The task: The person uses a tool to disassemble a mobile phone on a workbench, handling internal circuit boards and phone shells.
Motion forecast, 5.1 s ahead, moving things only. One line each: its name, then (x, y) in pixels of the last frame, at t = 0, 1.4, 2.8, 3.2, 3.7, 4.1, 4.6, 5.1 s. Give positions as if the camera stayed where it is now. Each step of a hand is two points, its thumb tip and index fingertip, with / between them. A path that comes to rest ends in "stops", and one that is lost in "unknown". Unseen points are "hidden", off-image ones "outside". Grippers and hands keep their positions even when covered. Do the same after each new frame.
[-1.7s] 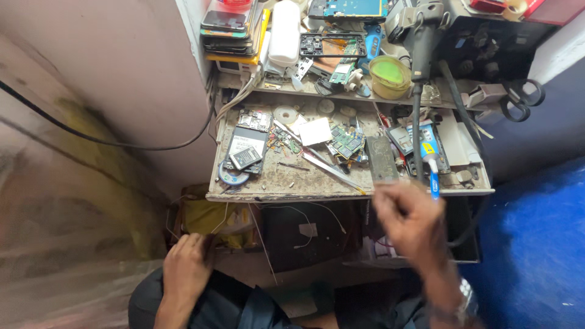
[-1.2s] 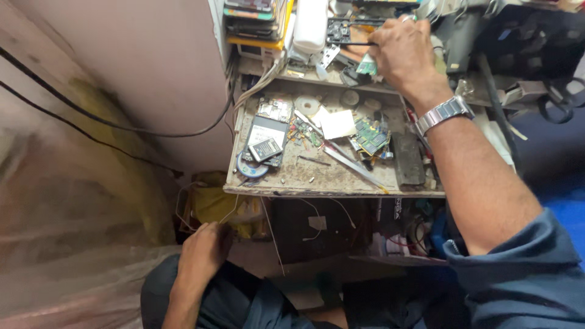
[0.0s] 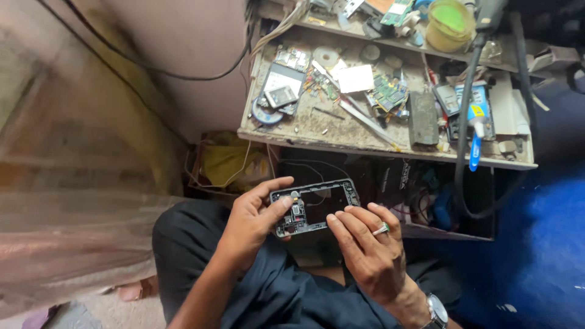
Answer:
black phone frame: (315, 207) (284, 210) (283, 222) (284, 223) (285, 223) (287, 224) (288, 224) (292, 225)
left hand: (288, 200)/(294, 182) (268, 205)/(271, 189) (276, 214)/(286, 198) (278, 215)/(288, 202) (278, 215)/(288, 202) (279, 216)/(286, 198) (279, 217)/(286, 198) (271, 213)/(281, 201)
right hand: (340, 234)/(330, 215) (307, 189)/(310, 184) (287, 204)/(286, 196) (288, 204)/(289, 198) (286, 207)/(289, 200) (287, 207)/(291, 202) (286, 208)/(292, 202) (307, 204)/(308, 200)

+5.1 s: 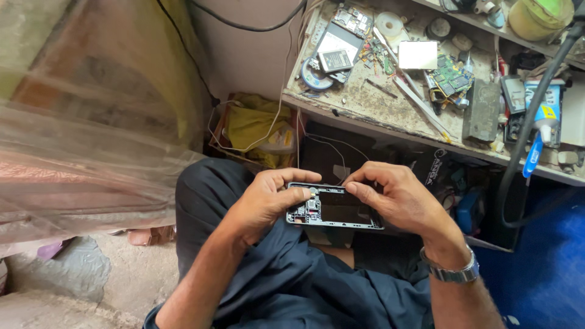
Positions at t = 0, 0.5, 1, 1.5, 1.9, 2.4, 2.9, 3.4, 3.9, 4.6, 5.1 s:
black phone frame: (335, 207) (332, 218) (332, 217) (334, 209) (327, 200) (307, 198) (269, 189) (275, 188) (276, 189) (272, 187) (265, 181)
left hand: (308, 190)/(318, 180) (320, 199)/(320, 195) (324, 200)/(324, 193) (273, 179)/(286, 150) (280, 182)/(298, 149) (262, 178)/(284, 147) (224, 163)/(252, 142) (232, 162)/(258, 140) (237, 161)/(260, 145) (233, 159)/(257, 141) (232, 151)/(251, 140)
right hand: (350, 187)/(349, 183) (344, 198)/(346, 196) (346, 199)/(347, 198) (352, 193)/(347, 202) (349, 195)/(344, 200) (444, 135)/(453, 131) outside outside (551, 88)/(551, 84) outside (524, 124)/(555, 121)

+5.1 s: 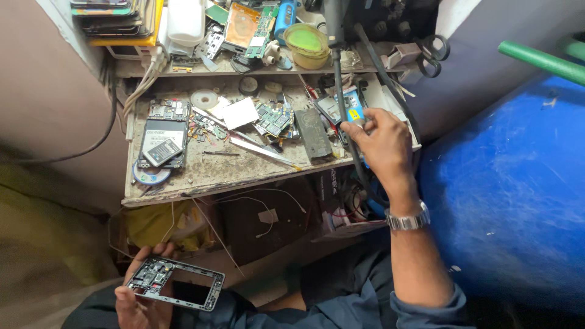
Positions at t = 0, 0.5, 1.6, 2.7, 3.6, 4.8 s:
black phone frame: (175, 283) (184, 285) (192, 283) (199, 282) (200, 288) (226, 253)
blue glue tube: (353, 110) (354, 111) (369, 89) (356, 104) stops
blue toothbrush: (365, 149) (365, 149) (365, 149) (382, 116) (386, 122) (386, 122)
green circuit board with chips: (273, 120) (273, 120) (273, 120) (273, 120) (282, 100) (305, 120)
left hand: (116, 283)/(147, 250) (121, 283)/(161, 242) (134, 276)/(168, 243) (141, 276)/(176, 241) (140, 284)/(178, 243) (188, 251)/(220, 226)
right hand: (347, 128)/(366, 114) (357, 127)/(365, 112) (387, 101)/(390, 90) (387, 127)/(391, 118) (287, 118)/(296, 98) (226, 52)/(238, 33)

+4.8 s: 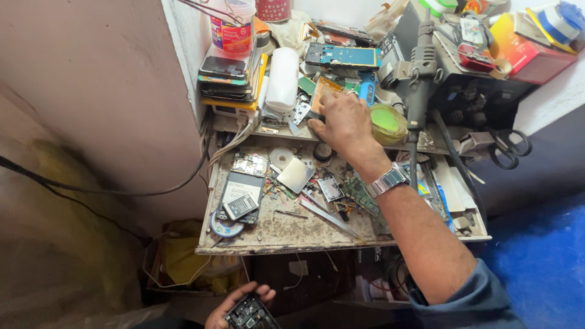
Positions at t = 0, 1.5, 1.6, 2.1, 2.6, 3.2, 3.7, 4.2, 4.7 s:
black phone frame: (256, 318) (252, 319) (250, 319) (249, 324) (251, 325) outside outside outside outside
teal phone motherboard: (343, 56) (339, 57) (339, 56) (338, 59) (333, 61) (381, 188) outside outside outside
left hand: (220, 308)/(254, 282) (234, 316)/(254, 288) (234, 316)/(253, 288) (230, 320)/(252, 293) (232, 322)/(252, 294) outside/(248, 299) outside/(253, 325) outside outside/(255, 328)
right hand: (310, 125)/(326, 110) (367, 64)/(364, 63) (368, 65)/(364, 67) (368, 79)/(360, 41) (368, 67)/(361, 58) (427, 206)/(420, 195) outside outside outside

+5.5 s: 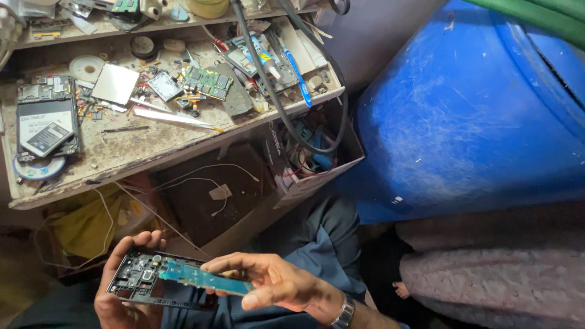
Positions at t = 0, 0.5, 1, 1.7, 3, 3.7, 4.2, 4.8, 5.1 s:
black phone frame: (165, 279) (162, 281) hidden hidden (179, 309) (193, 294) (210, 282) (210, 275) (202, 279)
teal phone motherboard: (207, 278) (196, 287) hidden hidden (187, 300) (198, 290) (204, 285) (245, 243) (228, 273)
left hand: (96, 297)/(130, 238) (94, 299)/(126, 240) (99, 192)/(121, 166) (132, 214)/(144, 187) outside/(150, 251) (146, 297)/(158, 257) (166, 278)/(179, 263) (167, 284)/(177, 269) (167, 285)/(175, 264)
right hand: (249, 308)/(208, 271) (235, 316)/(203, 278) (473, 197)/(462, 195) (315, 244)/(302, 243) outside/(197, 290) (227, 324)/(205, 282) (232, 308)/(207, 276) (273, 273)/(254, 242) (262, 292)/(238, 266)

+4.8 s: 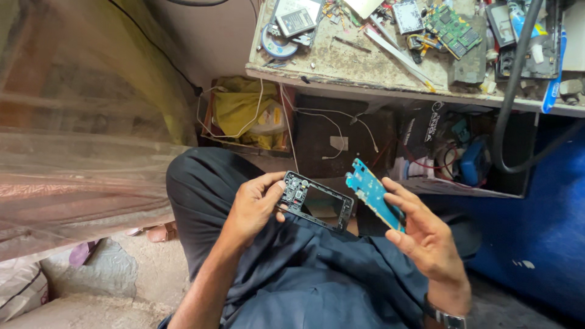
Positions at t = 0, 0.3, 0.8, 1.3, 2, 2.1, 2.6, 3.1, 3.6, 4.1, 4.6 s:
black phone frame: (316, 201) (309, 200) (319, 212) (317, 213) (315, 214) (316, 214) (316, 215) (315, 216) (319, 215) (321, 217) (321, 206)
teal phone motherboard: (376, 195) (342, 209) (319, 211) (318, 212) (316, 212) (316, 212) (317, 213) (315, 214) (320, 215) (321, 216) (322, 206)
left hand: (284, 184)/(293, 178) (285, 184)/(294, 174) (288, 191)/(298, 179) (288, 192)/(298, 178) (288, 193)/(298, 180) (289, 195)/(298, 180) (293, 195)/(300, 184) (295, 195)/(301, 187) (294, 192)/(301, 187) (295, 192)/(302, 189) (300, 196)/(302, 180)
right hand: (388, 237)/(385, 199) (362, 245)/(355, 210) (340, 243)/(330, 210) (335, 243)/(328, 210) (334, 246)/(326, 212) (333, 247)/(325, 212) (334, 247)/(324, 217) (329, 246)/(321, 216) (354, 217)/(341, 207) (355, 217)/(341, 210) (345, 239)/(352, 193)

